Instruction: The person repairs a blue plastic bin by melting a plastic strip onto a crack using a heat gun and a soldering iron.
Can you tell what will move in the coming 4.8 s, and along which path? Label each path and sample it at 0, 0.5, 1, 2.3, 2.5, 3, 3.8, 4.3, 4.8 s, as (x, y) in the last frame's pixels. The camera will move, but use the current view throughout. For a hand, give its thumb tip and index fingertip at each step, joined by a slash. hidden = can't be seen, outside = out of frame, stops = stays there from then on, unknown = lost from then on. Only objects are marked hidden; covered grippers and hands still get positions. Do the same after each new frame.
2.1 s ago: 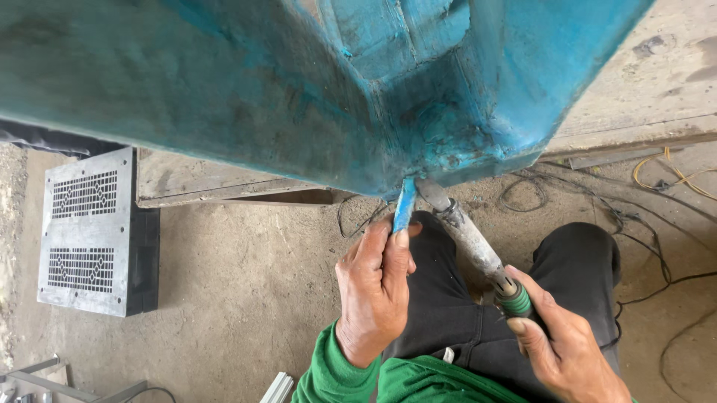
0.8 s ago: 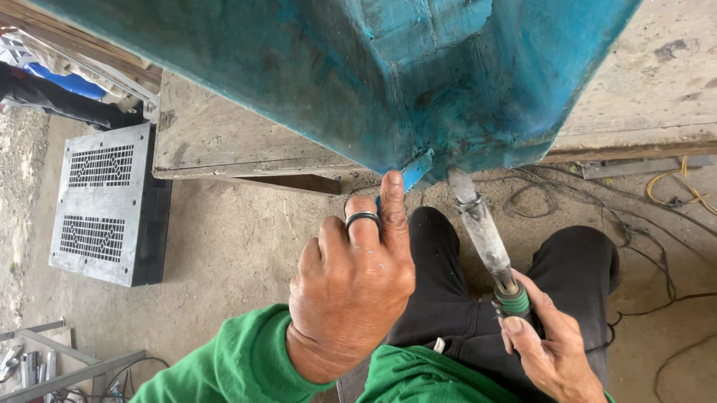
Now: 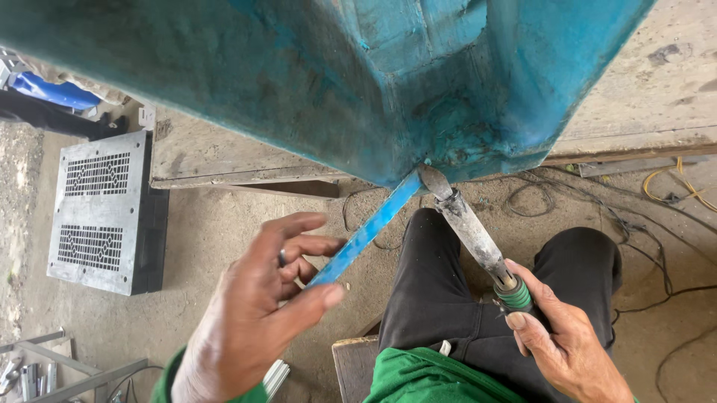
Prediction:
blue plastic strip: (367, 232) (351, 244) (364, 245) (399, 265) stops
left hand: (346, 294)/(330, 220) (397, 220)/(378, 196) (396, 201)/(386, 181) (411, 206)/(401, 189) stops
right hand: (514, 318)/(510, 265) (522, 326)/(522, 272) (524, 331)/(521, 278) (526, 324)/(518, 275) (527, 319)/(519, 266) (528, 317)/(534, 262) (511, 326)/(535, 273) (510, 327)/(525, 271) (508, 319)/(523, 275)

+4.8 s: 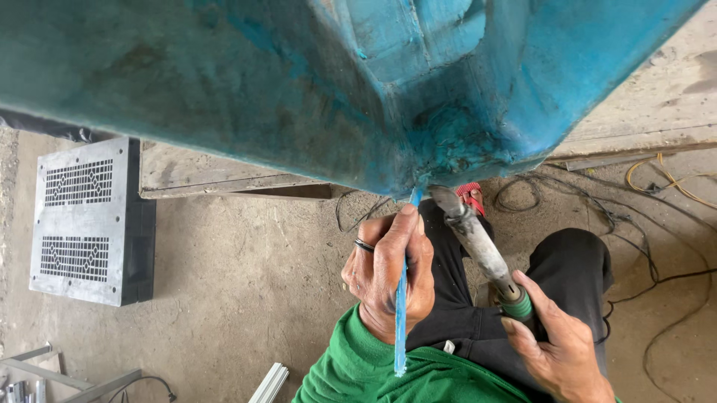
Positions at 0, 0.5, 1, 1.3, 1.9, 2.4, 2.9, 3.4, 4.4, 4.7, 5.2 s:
right hand: (507, 319)/(521, 277) (508, 306)/(523, 261) (519, 303)/(535, 261) (524, 303)/(540, 258) (512, 323)/(533, 275) (513, 323)/(531, 275) (510, 322)/(530, 274) (508, 316)/(529, 270) (509, 316)/(527, 275) (502, 312)/(520, 266) (507, 308)/(524, 267)

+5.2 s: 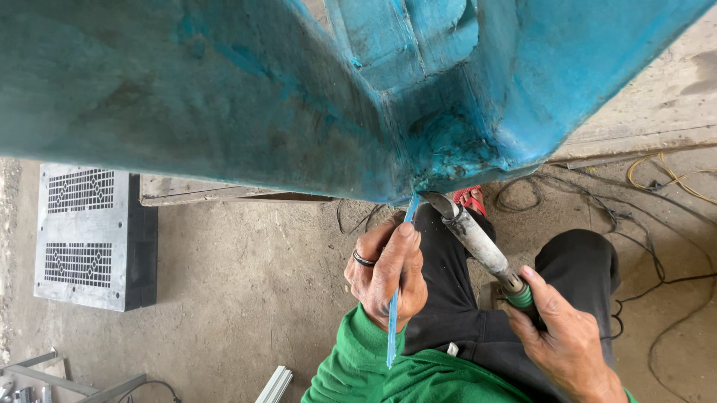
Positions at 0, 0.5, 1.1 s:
right hand: (508, 309)/(524, 268) (505, 295)/(525, 258) (506, 291)/(527, 256)

